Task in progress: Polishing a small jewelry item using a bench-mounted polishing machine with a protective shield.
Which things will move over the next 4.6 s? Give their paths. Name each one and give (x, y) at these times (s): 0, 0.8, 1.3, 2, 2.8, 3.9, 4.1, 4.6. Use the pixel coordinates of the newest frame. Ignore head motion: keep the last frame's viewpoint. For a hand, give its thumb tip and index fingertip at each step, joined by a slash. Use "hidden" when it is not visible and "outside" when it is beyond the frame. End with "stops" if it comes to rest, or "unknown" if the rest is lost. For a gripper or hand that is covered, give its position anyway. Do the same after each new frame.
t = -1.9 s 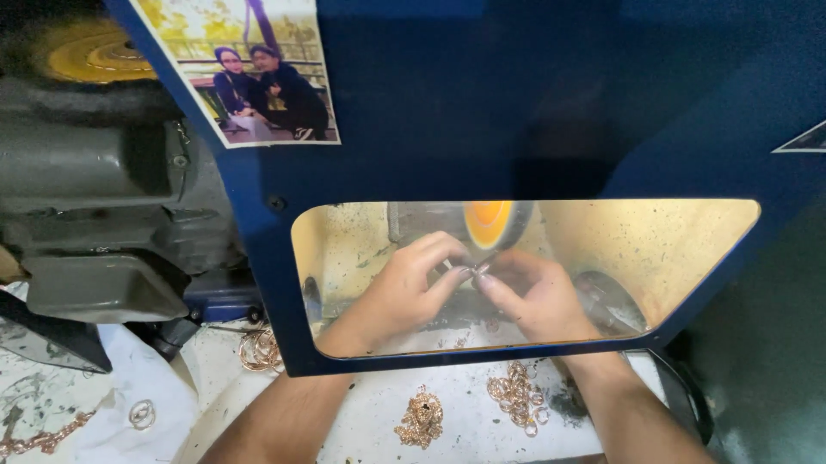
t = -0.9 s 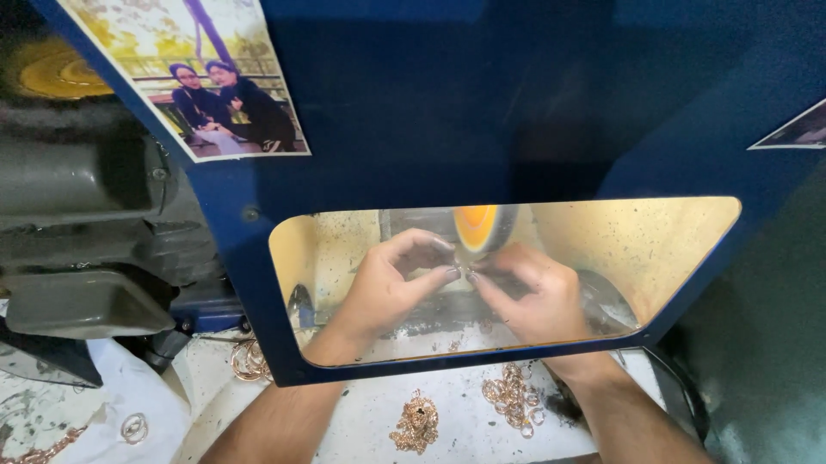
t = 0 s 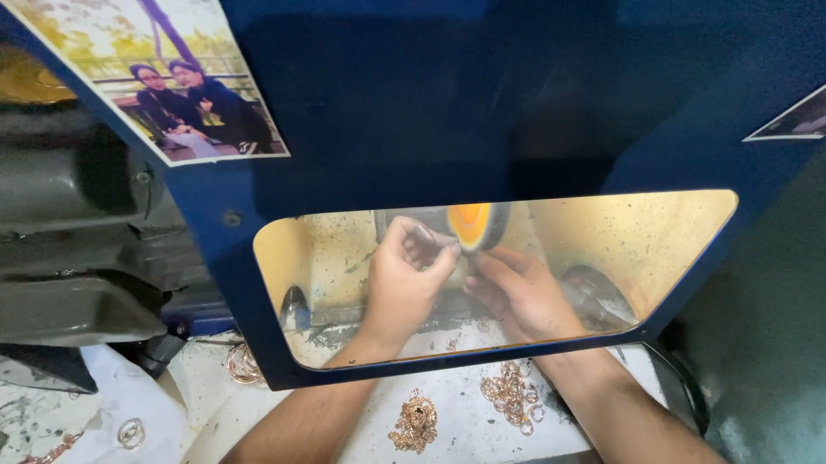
small rose-gold jewelry piece: (465, 253) (457, 249) (461, 252) (465, 260) (454, 266) (460, 262) (456, 267) (459, 261)
left hand: (457, 251)/(435, 244) (448, 251)/(420, 244) (453, 254)/(428, 246) (460, 257)/(455, 262) (446, 260)/(447, 245) (450, 267)/(453, 254) (449, 265)/(451, 255) (443, 254)/(450, 250)
right hand: (477, 256)/(465, 260) (466, 261)/(462, 262) (461, 263)/(461, 269) (466, 267)/(471, 263) (448, 275)/(450, 272) (470, 266)/(461, 263) (451, 268)/(456, 255) (459, 272)/(459, 264)

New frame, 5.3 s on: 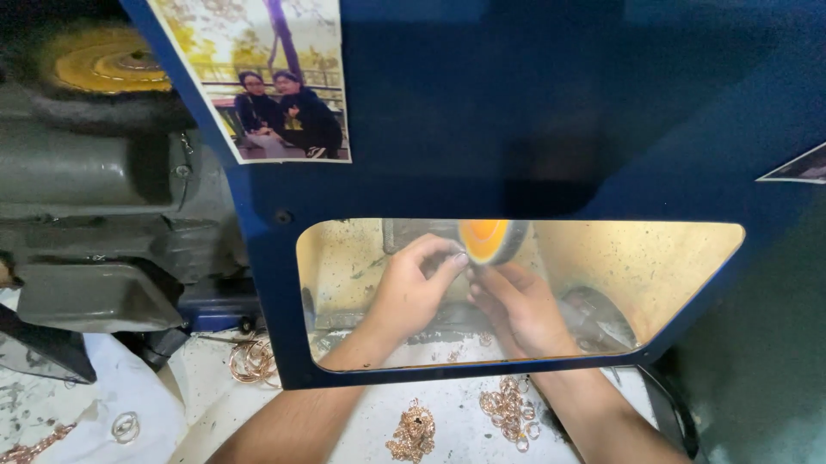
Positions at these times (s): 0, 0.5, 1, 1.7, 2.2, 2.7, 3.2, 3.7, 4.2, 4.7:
left hand: (463, 254)/(468, 250) (467, 261)/(471, 257) (458, 269)/(463, 263) (467, 275)/(473, 261) (469, 269)/(471, 260) (464, 258)/(464, 252) (460, 253)/(460, 247) (454, 253)/(457, 246) (461, 270)/(464, 266) (463, 263)/(463, 257)
right hand: (477, 266)/(470, 275) (477, 269)/(472, 277) (464, 286)/(472, 277) (474, 276)/(477, 272) (486, 276)/(471, 282) (484, 271)/(466, 273) (479, 270)/(470, 272) (475, 265)/(468, 274) (462, 281)/(462, 278) (469, 267)/(467, 265)

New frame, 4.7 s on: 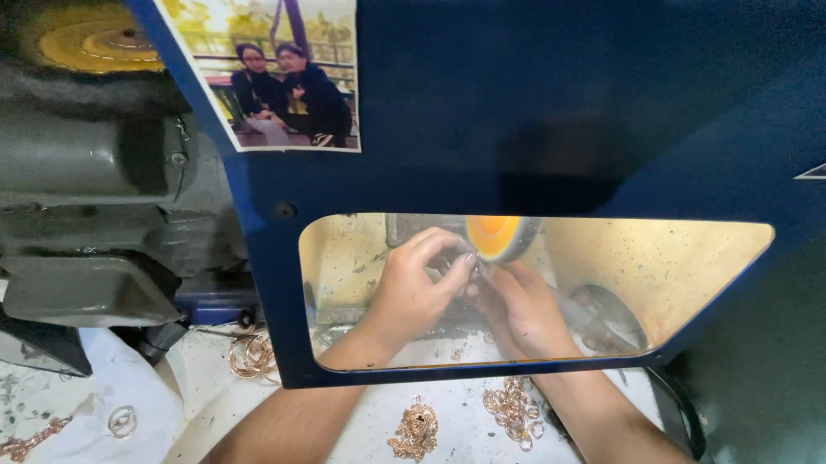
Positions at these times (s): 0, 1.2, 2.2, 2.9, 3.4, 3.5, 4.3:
small rose-gold jewelry piece: (476, 263) (478, 265) (481, 286) (488, 293) stops
left hand: (470, 259)/(471, 253) (471, 261)/(460, 241) (477, 289)/(463, 269) (484, 294)/(484, 280) (488, 298)/(481, 284) (486, 300)/(478, 284) (492, 305)/(473, 296)
right hand: (475, 263)/(472, 261) (475, 263)/(466, 270) (479, 289)/(484, 286) (487, 295)/(493, 296) (493, 304)/(495, 301) stops

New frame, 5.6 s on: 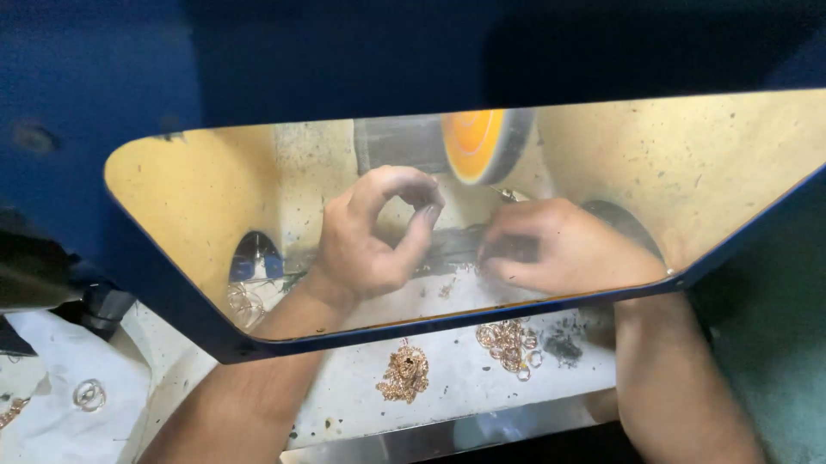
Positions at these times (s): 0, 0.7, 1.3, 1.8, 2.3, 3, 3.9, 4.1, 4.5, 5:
left hand: (431, 203)/(433, 185) (423, 202)/(430, 181) (419, 205)/(429, 182) (426, 207)/(436, 185) (422, 205)/(431, 183) (430, 209)/(439, 184) (435, 209)/(443, 181) (436, 210)/(444, 182) (430, 204)/(440, 178) (441, 225)/(453, 198)
right hand: (495, 256)/(484, 250) (508, 246)/(491, 233) (487, 273)/(477, 260) (475, 266)/(481, 253) (474, 267)/(455, 257) (475, 287)/(462, 269) (450, 315)/(450, 308) (458, 303)/(445, 296) (446, 287)/(433, 279) (488, 275)/(498, 269)

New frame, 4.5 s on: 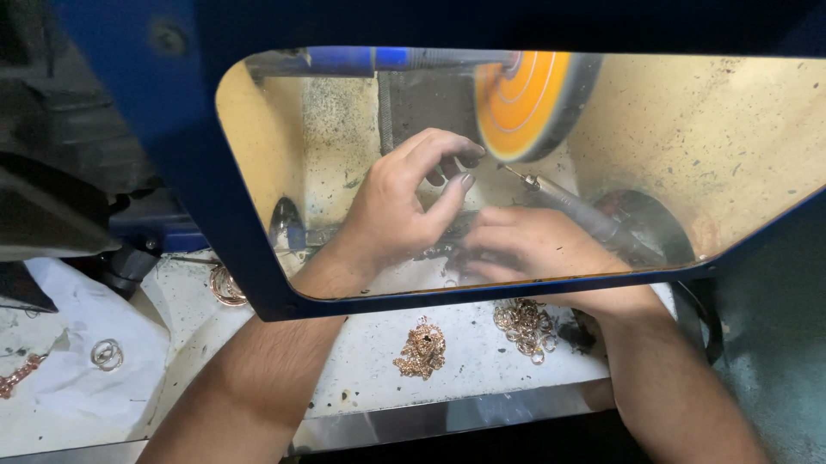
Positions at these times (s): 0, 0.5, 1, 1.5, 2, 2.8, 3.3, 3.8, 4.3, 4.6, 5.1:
small rose-gold jewelry piece: hidden hidden hidden (497, 209) (504, 184) (494, 191) (454, 247) (441, 275) (433, 275) (433, 273) (422, 269)
left hand: (465, 178)/(479, 152) (475, 200)/(488, 174) (465, 220)/(479, 205) (491, 214)/(491, 193) (487, 196)/(494, 169) (485, 191)/(487, 179) (445, 249)/(453, 240) (432, 274)/(442, 265) (427, 264)/(431, 267) (423, 267)/(428, 269) (413, 264)/(420, 262)
right hand: (470, 266)/(457, 257) (512, 255)/(521, 251) (474, 276)/(476, 260) (513, 217)/(512, 198) (506, 194)/(511, 177) (495, 190)/(511, 190) (462, 249)/(477, 243) (442, 288)/(460, 271) (449, 286)/(436, 265) (441, 268)/(439, 266) (425, 275)/(426, 264)

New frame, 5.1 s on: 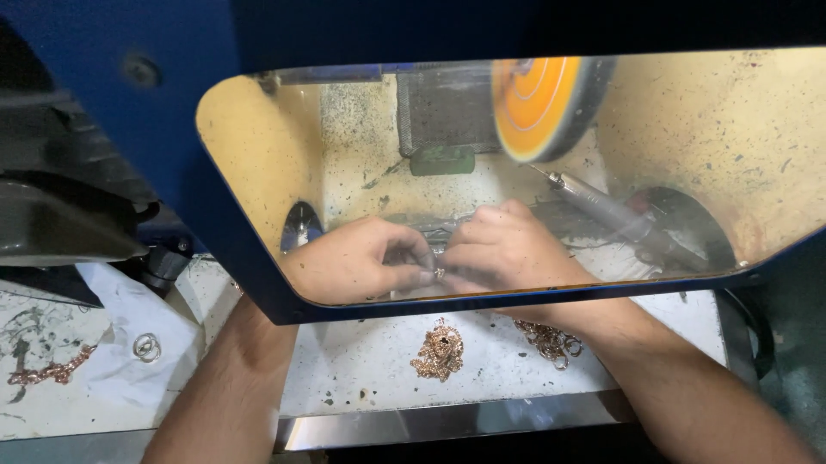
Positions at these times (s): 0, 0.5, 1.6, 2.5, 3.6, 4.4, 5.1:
small rose-gold jewelry piece: (439, 273) (438, 278) (496, 177) (512, 175) stops
left hand: (428, 269)/(437, 266) (429, 277)/(433, 275) (498, 168)/(491, 162) (502, 180)/(519, 169) (511, 165)/(511, 163) (501, 170)/(513, 160) (507, 176)/(503, 165)
right hand: (441, 280)/(443, 268) (435, 290)/(454, 277) (499, 184)/(507, 170) (522, 171)/(517, 168) (518, 170)/(505, 180) (496, 180)/(511, 177) (501, 176)/(499, 183)

